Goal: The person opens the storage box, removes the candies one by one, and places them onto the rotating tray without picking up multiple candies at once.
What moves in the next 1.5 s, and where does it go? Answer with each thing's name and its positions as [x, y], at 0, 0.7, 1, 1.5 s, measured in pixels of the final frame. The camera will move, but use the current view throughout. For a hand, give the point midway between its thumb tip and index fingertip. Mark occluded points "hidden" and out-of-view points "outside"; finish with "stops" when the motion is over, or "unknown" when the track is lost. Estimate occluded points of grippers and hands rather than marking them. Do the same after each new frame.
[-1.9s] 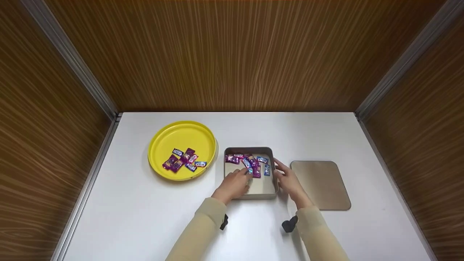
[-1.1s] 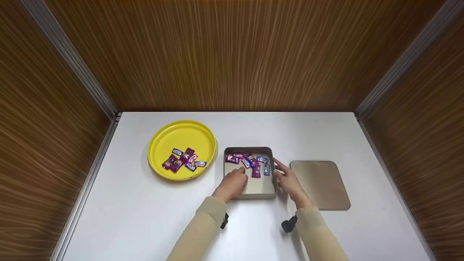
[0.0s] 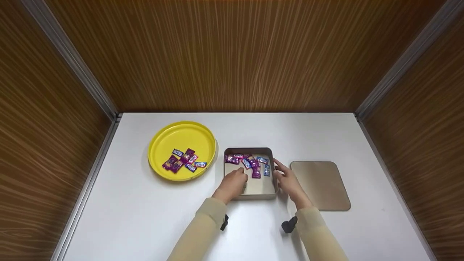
blue wrapped candy: hidden hidden [236, 173] [217, 163]
left hand: [246, 181] [245, 176] [238, 170] [220, 161]

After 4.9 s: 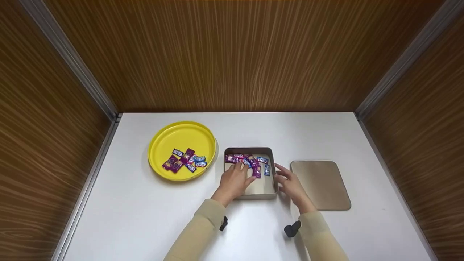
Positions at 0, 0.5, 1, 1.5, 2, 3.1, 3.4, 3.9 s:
purple wrapped candy: [232, 159] [232, 159] [232, 159] hidden hidden [246, 169] [238, 168] [208, 163]
left hand: [255, 169] [252, 167] [248, 167] [244, 164] [243, 169] [247, 171] [240, 170] [212, 164]

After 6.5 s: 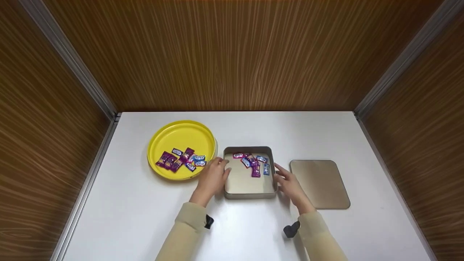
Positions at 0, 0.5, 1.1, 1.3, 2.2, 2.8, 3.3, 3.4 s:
purple wrapped candy: [256, 171] [256, 171] [256, 170] [256, 170] [247, 183] [249, 179] [239, 168] [235, 166]
left hand: [234, 163] [256, 172] [263, 177] [262, 178] [249, 178] [248, 177] [242, 167] [239, 165]

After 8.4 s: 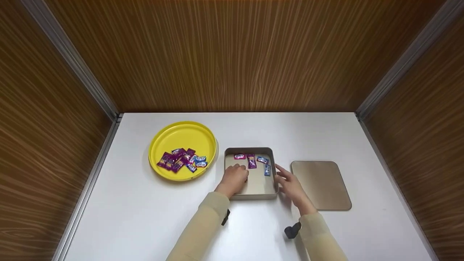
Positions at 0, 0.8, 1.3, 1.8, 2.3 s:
blue wrapped candy: hidden [247, 178] [244, 170] [222, 161] [200, 154]
left hand: [248, 175] [248, 177] [246, 170] [227, 160] [205, 154]

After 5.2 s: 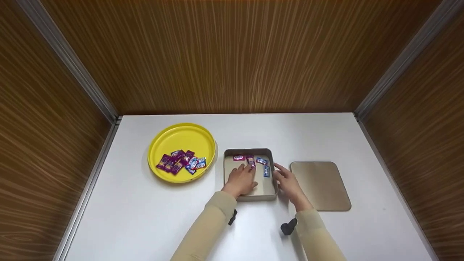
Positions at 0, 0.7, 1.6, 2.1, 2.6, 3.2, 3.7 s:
purple wrapped candy: [251, 162] [248, 168] [249, 184] [247, 183] [246, 174] [233, 163] [204, 157]
left hand: [260, 174] [257, 179] [249, 180] [247, 179] [248, 174] [236, 164] [207, 159]

